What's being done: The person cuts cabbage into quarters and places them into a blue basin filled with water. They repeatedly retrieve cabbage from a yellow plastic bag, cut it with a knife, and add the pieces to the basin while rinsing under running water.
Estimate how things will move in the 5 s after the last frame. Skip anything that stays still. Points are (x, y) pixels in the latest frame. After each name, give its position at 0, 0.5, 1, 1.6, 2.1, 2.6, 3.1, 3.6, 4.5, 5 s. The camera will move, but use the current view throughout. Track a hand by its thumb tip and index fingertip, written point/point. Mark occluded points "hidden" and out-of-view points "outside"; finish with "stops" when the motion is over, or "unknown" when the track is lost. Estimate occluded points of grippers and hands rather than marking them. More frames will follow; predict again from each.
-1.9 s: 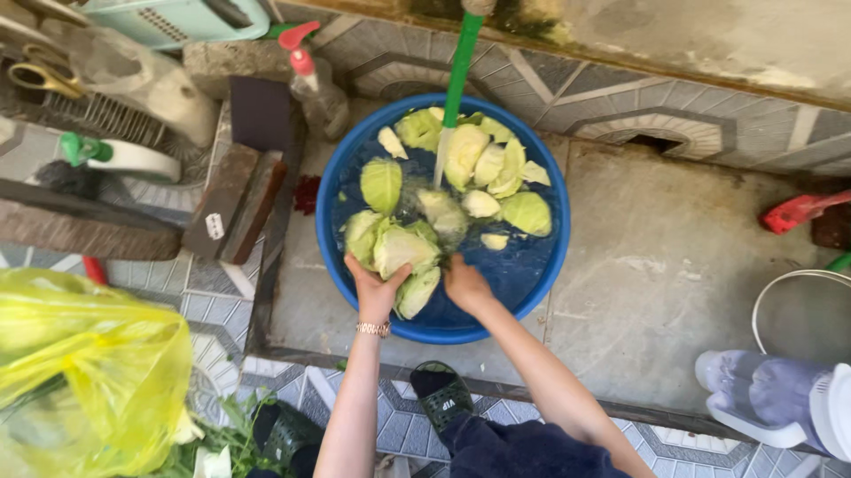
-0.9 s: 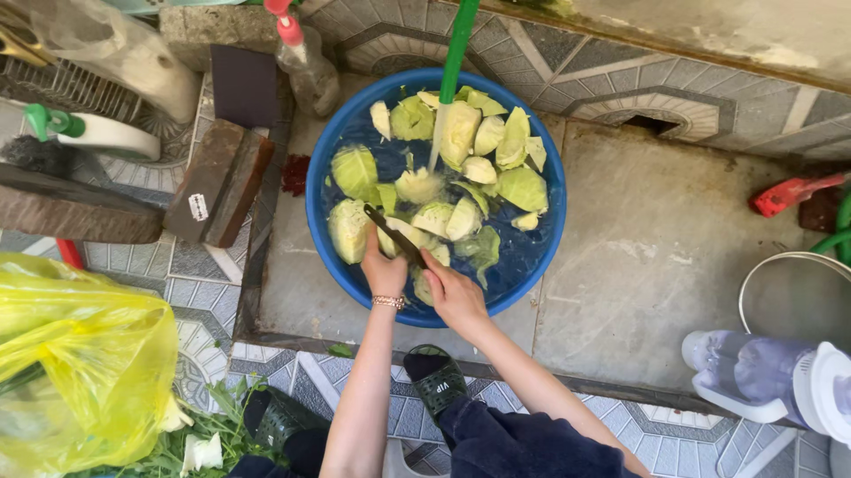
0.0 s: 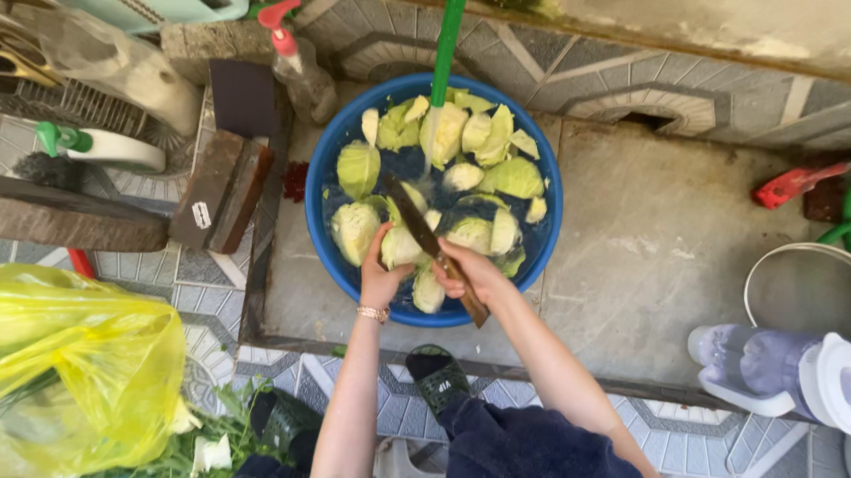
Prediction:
kitchen knife with wooden handle: (432, 248) hidden hidden (535, 193) (483, 235) (436, 245) (434, 243) (429, 232) (460, 202) (399, 225)
cabbage wedge: (402, 247) (423, 252) (423, 252) (423, 252) hidden hidden hidden hidden hidden hidden
cabbage wedge: (471, 236) (471, 236) (471, 236) (517, 229) (456, 223) (421, 211) (419, 213) (432, 220) (462, 200) hidden
left hand: (413, 269)/(393, 225) (378, 256)/(353, 231) (220, 377)/(193, 372) (489, 251)/(504, 210) (455, 249)/(431, 220) (432, 234)/(399, 213) (419, 229)/(400, 203) (433, 244)/(416, 221) (450, 240)/(431, 202) (400, 237)/(397, 216)
right hand: (442, 239)/(440, 263) (415, 257)/(415, 231) (472, 248)/(489, 232) (521, 222)/(524, 219) (471, 236)/(479, 216) (468, 278)/(462, 254) (461, 274)/(456, 249) (442, 257)/(445, 224) (470, 217)/(458, 220) (436, 264)/(435, 218)

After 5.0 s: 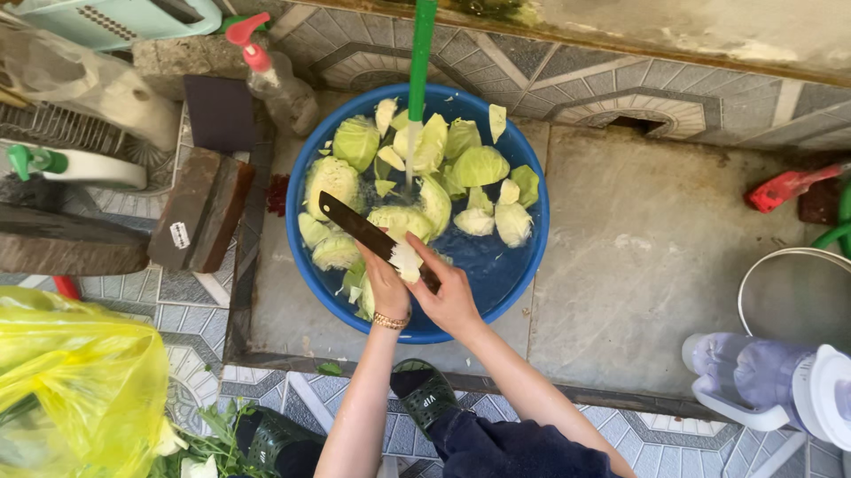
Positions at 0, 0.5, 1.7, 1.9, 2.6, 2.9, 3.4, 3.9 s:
kitchen knife with wooden handle: (376, 240) (375, 238) (393, 236) (407, 235) (424, 236) (358, 235) (341, 243) (368, 55)
white cabbage core piece: (406, 260) (411, 265) (374, 257) (385, 262) (396, 257) (401, 255) (371, 253) (333, 237)
left hand: (378, 252)/(376, 230) (378, 258)/(373, 243) (378, 250)/(376, 243) (371, 252)/(382, 244) (389, 254)/(393, 249) (379, 259)/(394, 270) (365, 270)/(365, 255) (329, 242)/(341, 223)
right hand: (414, 279)/(412, 232) (402, 274)/(407, 238) (419, 248)/(413, 253) (429, 234)/(414, 261) (444, 236)/(411, 251) (396, 266)/(389, 222) (393, 280)/(354, 221) (376, 121)/(407, 31)

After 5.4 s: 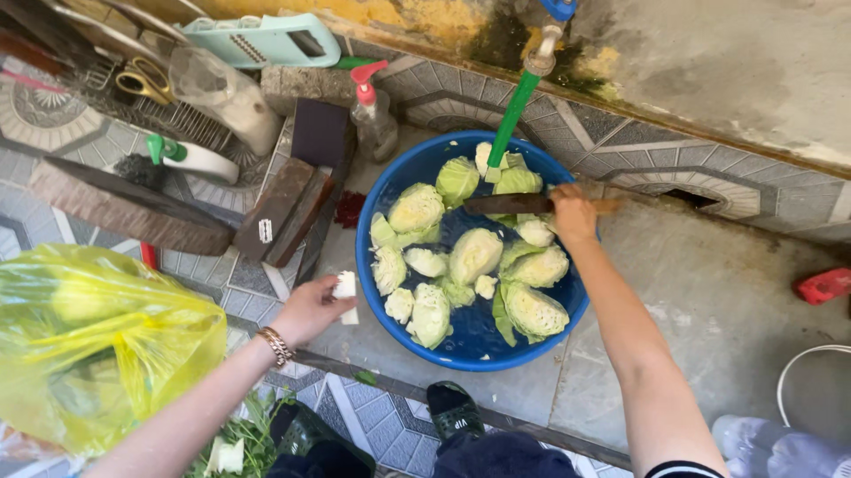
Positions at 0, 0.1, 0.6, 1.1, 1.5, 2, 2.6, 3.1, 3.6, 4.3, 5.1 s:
kitchen knife with wooden handle: (535, 203) (521, 214) (434, 230) (339, 275) (348, 316) (329, 311) (321, 321) (294, 330) (294, 338) (279, 357) (269, 373)
yellow plastic bag: (106, 345) (106, 345) (106, 345) (106, 345) (133, 376) (90, 389) (122, 367) (126, 359) (114, 362) (93, 364) outside
pale green cabbage: hidden hidden hidden hidden hidden hidden hidden hidden hidden (93, 398) (235, 392)
white cabbage core piece: (346, 287) (335, 292) (240, 392) hidden hidden hidden hidden hidden hidden hidden hidden
left hand: (353, 302)/(341, 290) (344, 307)/(330, 289) (246, 414)/(237, 399) (238, 460)/(211, 448) (187, 366)/(187, 356) (132, 330)/(116, 335) (94, 326)/(77, 328) (60, 322)/(34, 336) (59, 359)/(38, 367) (70, 422)/(96, 405) (265, 410)/(199, 389)
right hand: (558, 203)/(550, 195) (541, 228)/(532, 210) (468, 244)/(452, 231) (359, 278)/(349, 260) (349, 330)/(344, 314) (349, 330)/(353, 313) (340, 341)/(342, 328) (310, 351)/(310, 343) (312, 361)/(311, 351) (303, 383)/(299, 373) (302, 403)/(310, 385)

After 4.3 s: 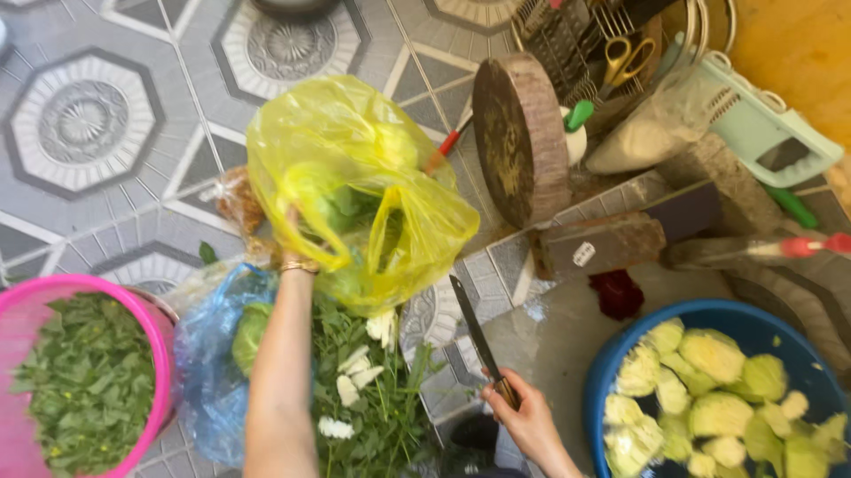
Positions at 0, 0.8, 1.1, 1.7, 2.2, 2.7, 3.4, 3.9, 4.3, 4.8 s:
kitchen knife with wooden handle: (484, 348) (499, 375) (475, 372) (476, 371) (459, 350) (452, 312) hidden hidden (467, 350) (457, 320)
pale green cabbage: (311, 197) (451, 349) (458, 350) (464, 350) (454, 336) (456, 304) (474, 318) (483, 311) (468, 297) (476, 302)
left hand: (292, 203)/(300, 198) (456, 389)/(428, 315) (452, 395)/(424, 315) (452, 394)/(431, 319) (446, 373)/(421, 307) (441, 349)/(412, 284) (500, 338)/(468, 287) (518, 329)/(512, 287) (506, 295)/(500, 264) (513, 288)/(503, 262)
right hand: (490, 394)/(486, 376) (506, 434)/(516, 419) (487, 431)/(499, 424) (485, 431)/(501, 423) (462, 403)/(478, 395) (464, 364)/(467, 357) (468, 361)/(475, 352) (470, 361)/(482, 355) (473, 385)/(478, 382) (467, 353)/(472, 345)

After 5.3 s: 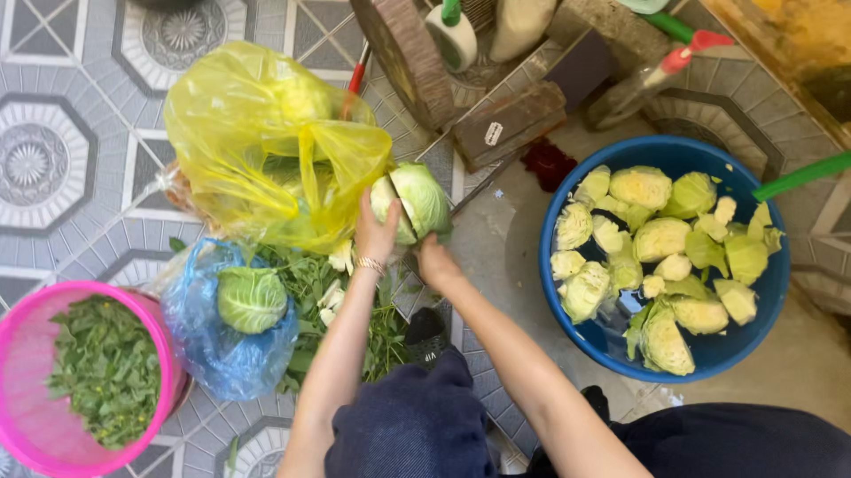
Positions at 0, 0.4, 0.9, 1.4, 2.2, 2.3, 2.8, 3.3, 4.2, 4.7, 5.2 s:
kitchen knife with wooden handle: (408, 219) (456, 224) (428, 205) (589, 217) (580, 291) (579, 284) (564, 267) (560, 276) (553, 293) (546, 288) (561, 302)
pale green cabbage: (407, 203) (394, 226) (315, 238) (503, 198) (573, 252) (573, 249) (575, 269) (562, 264) (555, 260) (556, 274) (556, 275)
left hand: (399, 207)/(367, 190) (391, 237)/(371, 198) (296, 260)/(288, 239) (494, 222)/(491, 192) (549, 270)/(549, 231) (550, 268)/(549, 233) (550, 278)/(562, 247) (552, 281)/(568, 244) (545, 280)/(548, 228) (557, 288)/(555, 247) (548, 296)/(563, 247)
right hand: (420, 253)/(430, 246) (463, 244)/(469, 242) (430, 228)/(438, 223) (569, 253)/(576, 244) (577, 356)/(592, 358) (573, 339)/(588, 340) (561, 301)/(567, 298) (537, 297)/(548, 298) (546, 348)/(556, 349) (541, 341)/(546, 331) (549, 318)/(579, 285)

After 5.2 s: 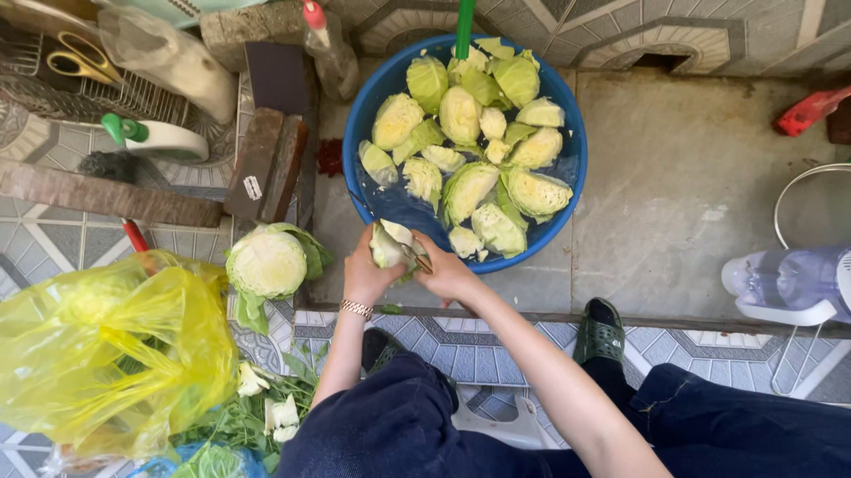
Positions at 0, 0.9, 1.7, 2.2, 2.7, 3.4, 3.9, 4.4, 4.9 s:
kitchen knife with wooden handle: (418, 258) (425, 221) (422, 229) (434, 226) (513, 203) (522, 205) (446, 206) (440, 184) (428, 178)
pale green cabbage: (391, 246) (414, 206) (386, 196) stops
cabbage wedge: (468, 193) (468, 193) (468, 193) (468, 193) (468, 193) (464, 202) (417, 192) (425, 198) (427, 201)
left hand: (402, 265)/(376, 222) (408, 211)/(395, 204) (383, 224)/(384, 224) (310, 295)/(313, 287) (422, 234)/(417, 218) (468, 207)/(447, 186) (401, 173)/(421, 177) (411, 185)/(436, 197) (410, 184)/(412, 180)
right hand: (419, 278)/(417, 232) (440, 246)/(449, 192) (439, 273)/(447, 262) (434, 251)/(442, 237) (499, 223)/(503, 222) (516, 242)/(525, 209) (478, 243)/(472, 221) (461, 213)/(456, 185) (451, 202)/(456, 170)

